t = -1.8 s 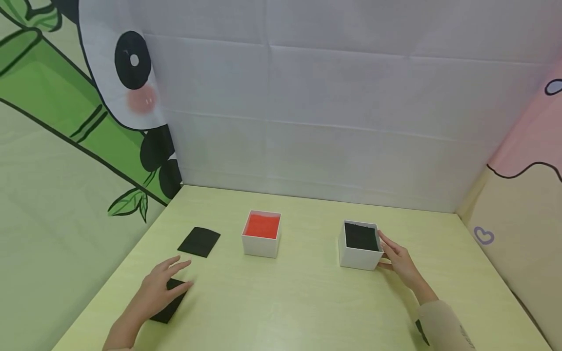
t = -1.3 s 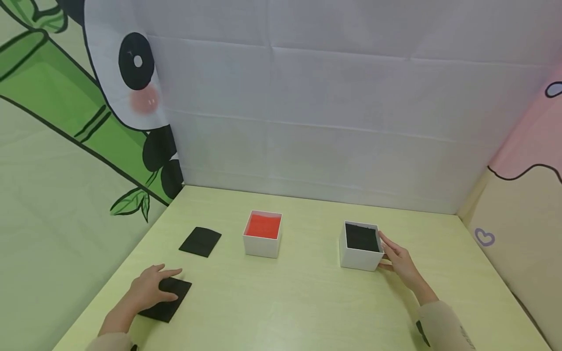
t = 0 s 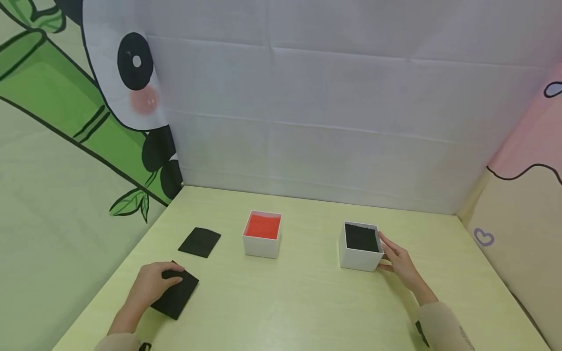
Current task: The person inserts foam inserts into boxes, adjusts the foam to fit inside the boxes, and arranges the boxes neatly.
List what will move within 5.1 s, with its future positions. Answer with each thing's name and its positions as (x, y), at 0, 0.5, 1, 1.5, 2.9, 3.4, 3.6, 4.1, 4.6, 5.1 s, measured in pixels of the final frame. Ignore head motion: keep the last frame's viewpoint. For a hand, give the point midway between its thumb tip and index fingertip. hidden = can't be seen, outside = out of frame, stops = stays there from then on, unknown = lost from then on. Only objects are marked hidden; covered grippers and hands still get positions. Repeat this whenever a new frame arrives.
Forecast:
black square foam insert: (174, 292) (201, 285) (224, 283) (249, 284) (283, 272) (294, 263) (300, 260) (313, 252) (322, 245) (332, 236)
left hand: (177, 274) (200, 268) (222, 267) (245, 269) (273, 261) (284, 250) (289, 247) (302, 239) (309, 233) (317, 225)

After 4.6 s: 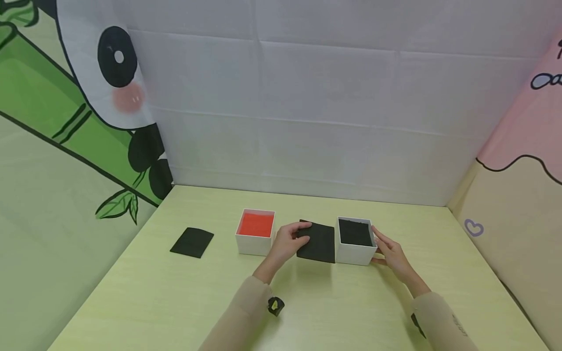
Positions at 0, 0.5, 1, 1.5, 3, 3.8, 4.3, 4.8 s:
black square foam insert: (316, 242) (326, 233) (336, 227) (348, 225) (354, 230) (355, 233) (356, 233) (360, 233)
left hand: (303, 230) (311, 222) (320, 216) (331, 215) (337, 222) (340, 229) (341, 232) (357, 233)

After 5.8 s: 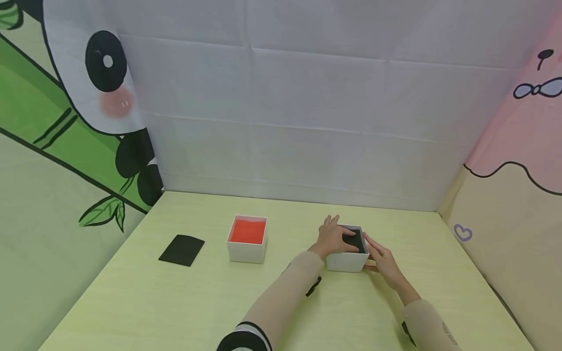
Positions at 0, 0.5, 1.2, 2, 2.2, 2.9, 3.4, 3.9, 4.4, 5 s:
left hand: (347, 240) (344, 235) (335, 236) (326, 243) (323, 245) (316, 253) (309, 258) (299, 265) (284, 271) (258, 274)

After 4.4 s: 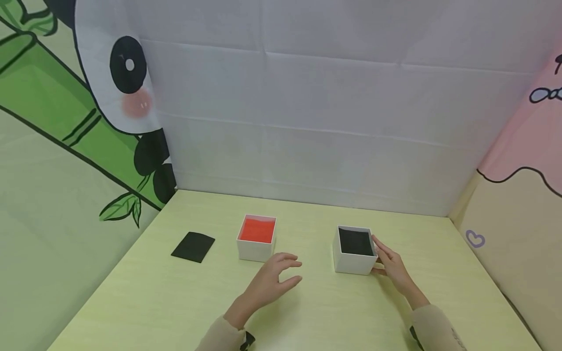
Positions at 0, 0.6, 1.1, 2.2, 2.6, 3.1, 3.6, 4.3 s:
left hand: (293, 270) (267, 271) (239, 273) (197, 245) (195, 239) (193, 240) (195, 243) (189, 247)

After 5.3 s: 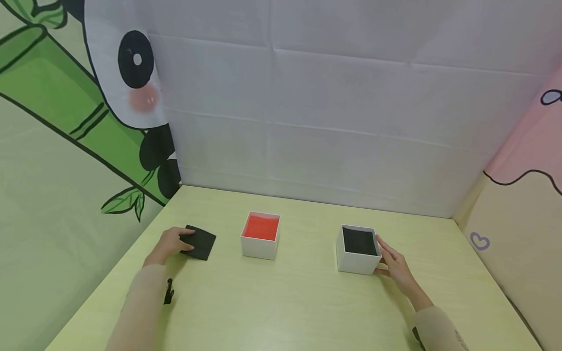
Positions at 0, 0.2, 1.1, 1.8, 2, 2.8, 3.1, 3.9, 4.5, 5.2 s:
black square foam insert, slightly curved: (198, 242) (198, 244) (199, 252) (208, 258) (209, 263) (227, 274) (243, 280) (296, 273) (313, 263) (334, 245)
left hand: (187, 240) (186, 238) (187, 244) (195, 249) (198, 253) (216, 263) (232, 268) (283, 265) (299, 256) (318, 239)

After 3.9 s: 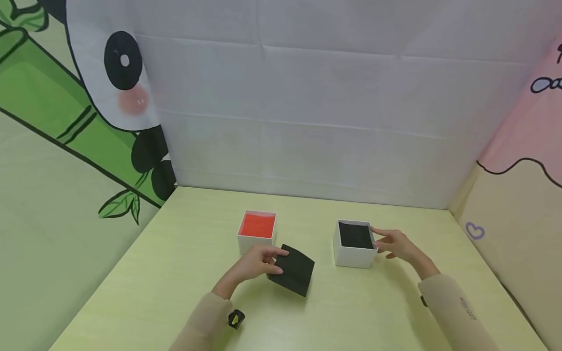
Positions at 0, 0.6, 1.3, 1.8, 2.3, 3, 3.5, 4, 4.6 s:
black square foam insert, slightly curved: (292, 270) (308, 260) (329, 241) (341, 231) (351, 230) (353, 232) stops
left hand: (278, 262) (294, 253) (313, 235) (326, 224) (336, 223) (337, 222) (338, 227) (340, 230) (340, 234)

